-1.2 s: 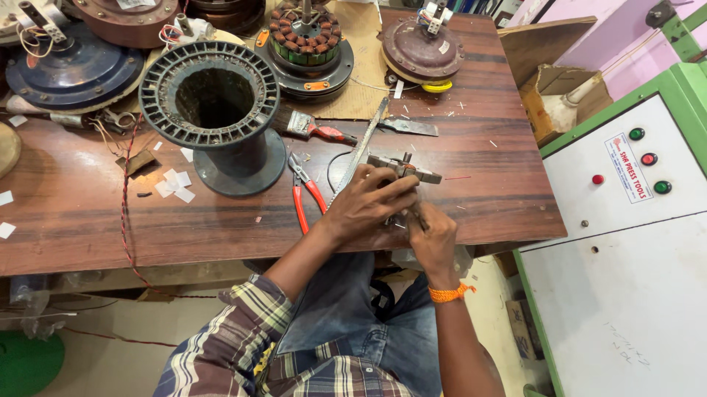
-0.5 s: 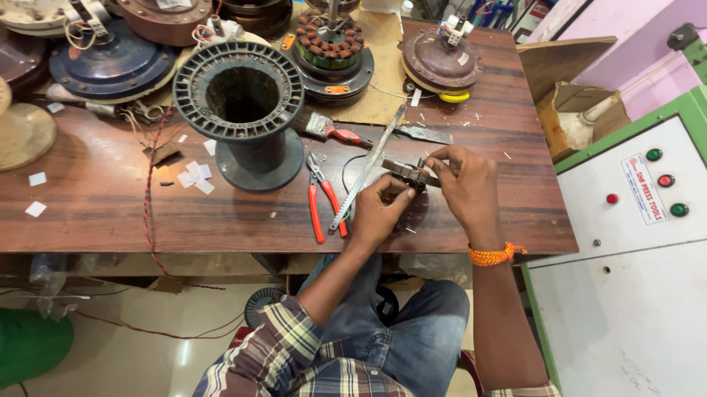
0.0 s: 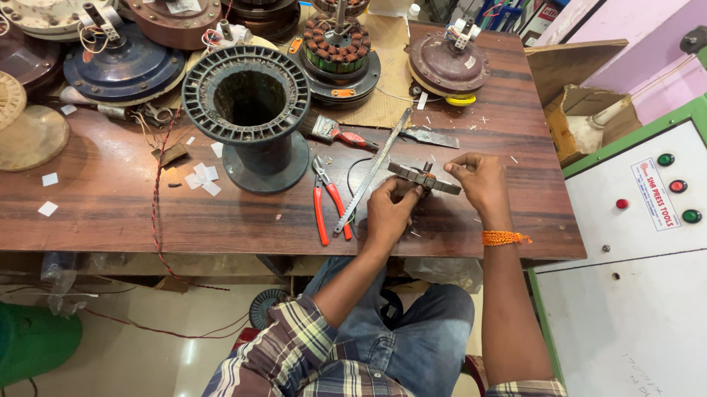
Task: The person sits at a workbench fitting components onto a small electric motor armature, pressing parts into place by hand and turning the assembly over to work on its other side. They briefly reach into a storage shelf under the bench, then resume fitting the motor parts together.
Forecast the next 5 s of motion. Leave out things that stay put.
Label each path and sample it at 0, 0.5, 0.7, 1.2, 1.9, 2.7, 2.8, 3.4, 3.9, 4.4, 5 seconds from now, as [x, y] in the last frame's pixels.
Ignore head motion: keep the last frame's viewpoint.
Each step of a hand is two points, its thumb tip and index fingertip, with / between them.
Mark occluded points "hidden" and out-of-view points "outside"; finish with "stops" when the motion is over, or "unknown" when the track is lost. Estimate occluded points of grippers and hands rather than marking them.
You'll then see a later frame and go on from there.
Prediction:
left hand: [419, 188]/[418, 190] [423, 196]/[448, 154] [425, 195]/[440, 173] [425, 193]/[441, 169] [413, 231]/[436, 203] [415, 195]/[415, 190] [415, 197]/[416, 191] [420, 189]/[417, 186] [426, 197]/[446, 159] [425, 197]/[437, 176] [425, 197]/[439, 175]
right hand: [446, 166]/[451, 167] [472, 184]/[471, 184] [451, 197]/[451, 195] [445, 198]/[446, 197] [432, 210]/[436, 210] [430, 168]/[433, 164] [432, 167]/[434, 164] [452, 168]/[456, 168] [467, 179]/[467, 180] [449, 192]/[451, 191] [448, 200]/[448, 196]

